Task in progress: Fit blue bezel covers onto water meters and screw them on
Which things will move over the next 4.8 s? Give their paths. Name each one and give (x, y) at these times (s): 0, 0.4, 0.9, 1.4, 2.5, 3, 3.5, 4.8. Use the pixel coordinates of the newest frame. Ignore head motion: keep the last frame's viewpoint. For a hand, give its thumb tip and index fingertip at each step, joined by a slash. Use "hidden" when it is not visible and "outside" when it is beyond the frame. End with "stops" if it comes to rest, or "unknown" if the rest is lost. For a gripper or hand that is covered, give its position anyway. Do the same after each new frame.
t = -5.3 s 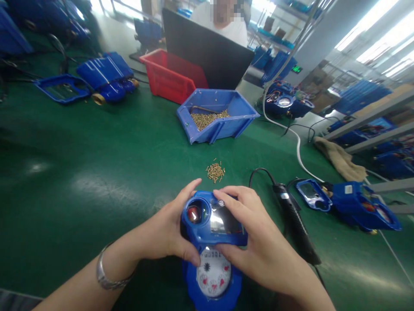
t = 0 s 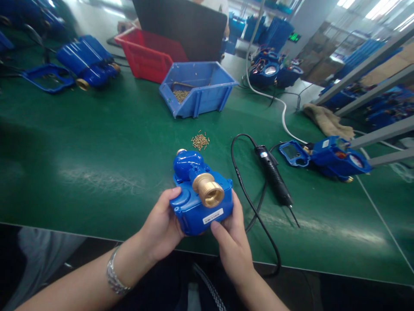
blue water meter with brass fittings: (200, 194) (200, 193) (200, 194) (201, 195) (177, 177) (170, 166) stops
small bunch of brass screws: hidden hidden hidden hidden hidden (207, 145) (207, 145) (186, 159)
left hand: (182, 190)/(196, 189) (183, 190)/(197, 189) (183, 190)/(197, 189) (187, 194)/(197, 192) (168, 178)/(176, 177) (159, 165)/(170, 168) stops
right hand: (214, 220)/(229, 191) (221, 215)/(228, 190) (217, 217)/(228, 189) (233, 212)/(237, 179) (203, 156)/(190, 144) (204, 144)/(208, 143) (203, 143)/(205, 142) (189, 161)/(186, 162)

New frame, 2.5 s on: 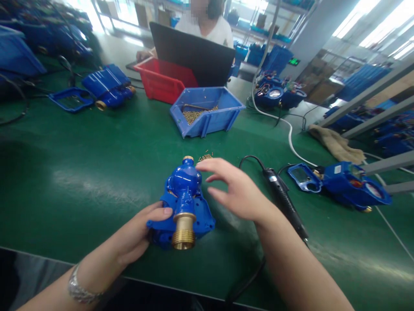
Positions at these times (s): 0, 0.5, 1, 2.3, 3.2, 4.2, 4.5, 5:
blue water meter with brass fittings: (184, 206) (177, 193) (177, 193) (176, 192) (177, 193) (183, 192) stops
small bunch of brass screws: hidden (213, 165) (213, 166) (194, 183) (204, 205) (221, 180) (202, 223) hidden
left hand: (175, 208)/(182, 204) (167, 193)/(176, 194) (167, 193)/(174, 194) (166, 193)/(176, 193) (166, 194)/(177, 194) (175, 195)/(182, 194) (182, 196)/(187, 195) (181, 198)/(186, 199)
right hand: (212, 183)/(199, 170) (211, 164)/(214, 163) (209, 163)/(212, 162) (196, 185)/(193, 187) (205, 206)/(204, 210) (220, 175)/(220, 180) (204, 219)/(203, 225) (182, 219)/(186, 220)

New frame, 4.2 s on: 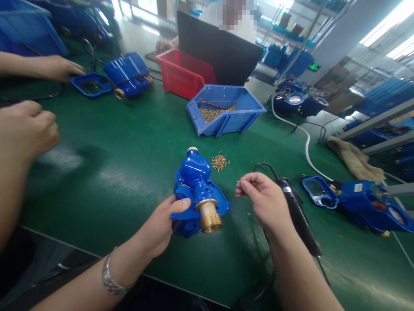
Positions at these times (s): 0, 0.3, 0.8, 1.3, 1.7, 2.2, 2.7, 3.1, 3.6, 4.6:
blue water meter with brass fittings: (199, 194) (201, 195) (201, 195) (207, 204) (226, 219) (226, 221) (225, 221) (226, 223) (226, 222) (228, 227)
black electric screwdriver: (299, 218) (299, 218) (299, 218) (298, 208) outside (378, 179) (322, 169) (322, 169) (403, 225) (342, 239)
small bunch of brass screws: (238, 187) (219, 230) hidden hidden hidden hidden hidden hidden hidden hidden
left hand: (192, 198)/(196, 195) (199, 199)/(201, 198) (198, 201)/(200, 202) (204, 208)/(206, 204) (223, 225)/(223, 216) (221, 223)/(221, 214) (220, 222)/(219, 211) (221, 222)/(218, 211) (222, 225)/(221, 215) (223, 227)/(218, 214)
right hand: (238, 181)/(237, 186) (222, 227)/(219, 232) (200, 225)/(202, 225) (289, 208)/(300, 196) (394, 207)/outside (320, 182)/(341, 159) (270, 183)/(282, 170) (269, 182)/(281, 170) (368, 209)/(408, 180) (306, 230)/(324, 214)

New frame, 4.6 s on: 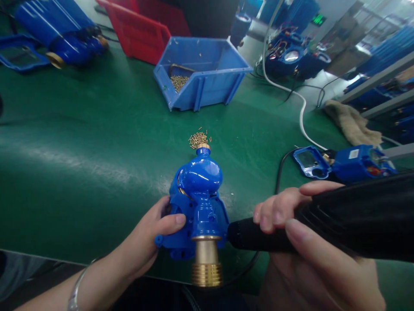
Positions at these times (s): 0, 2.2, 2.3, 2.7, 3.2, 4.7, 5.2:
blue water meter with brass fittings: (199, 213) (220, 208) (218, 204) (218, 203) (216, 205) (225, 218) (226, 218)
left hand: (188, 214)/(192, 198) (213, 218)/(216, 202) (213, 217)/(215, 203) (210, 214)/(212, 201) (201, 191)/(199, 203) (214, 206)/(205, 214) (213, 216)/(206, 195)

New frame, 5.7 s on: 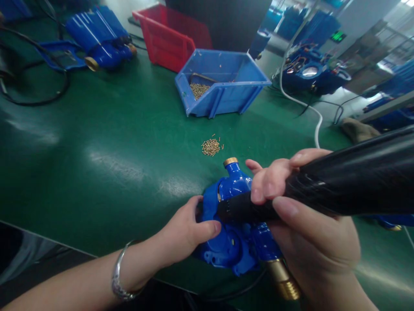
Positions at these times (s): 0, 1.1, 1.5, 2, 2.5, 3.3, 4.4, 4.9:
blue water meter with brass fittings: (236, 226) (233, 230) (235, 246) (225, 242) (225, 226) (212, 220) (216, 217) (212, 213)
black electric screwdriver: (327, 183) (306, 209) (304, 213) stops
left hand: (223, 223)/(212, 201) (212, 221)/(193, 191) (285, 279)/(280, 235) (251, 256)/(258, 226) (221, 183)/(229, 187) (188, 207)/(191, 200) (194, 268)/(210, 212) (197, 278)/(219, 215)

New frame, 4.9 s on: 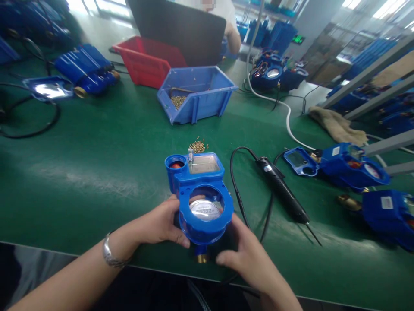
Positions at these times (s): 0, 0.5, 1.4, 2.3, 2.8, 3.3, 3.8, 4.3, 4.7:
blue water meter with brass fittings: (201, 199) (198, 202) hidden (202, 210) (198, 199) (192, 194) (220, 192) (223, 197) (221, 198)
right hand: (215, 246)/(218, 206) (192, 237)/(207, 206) unknown

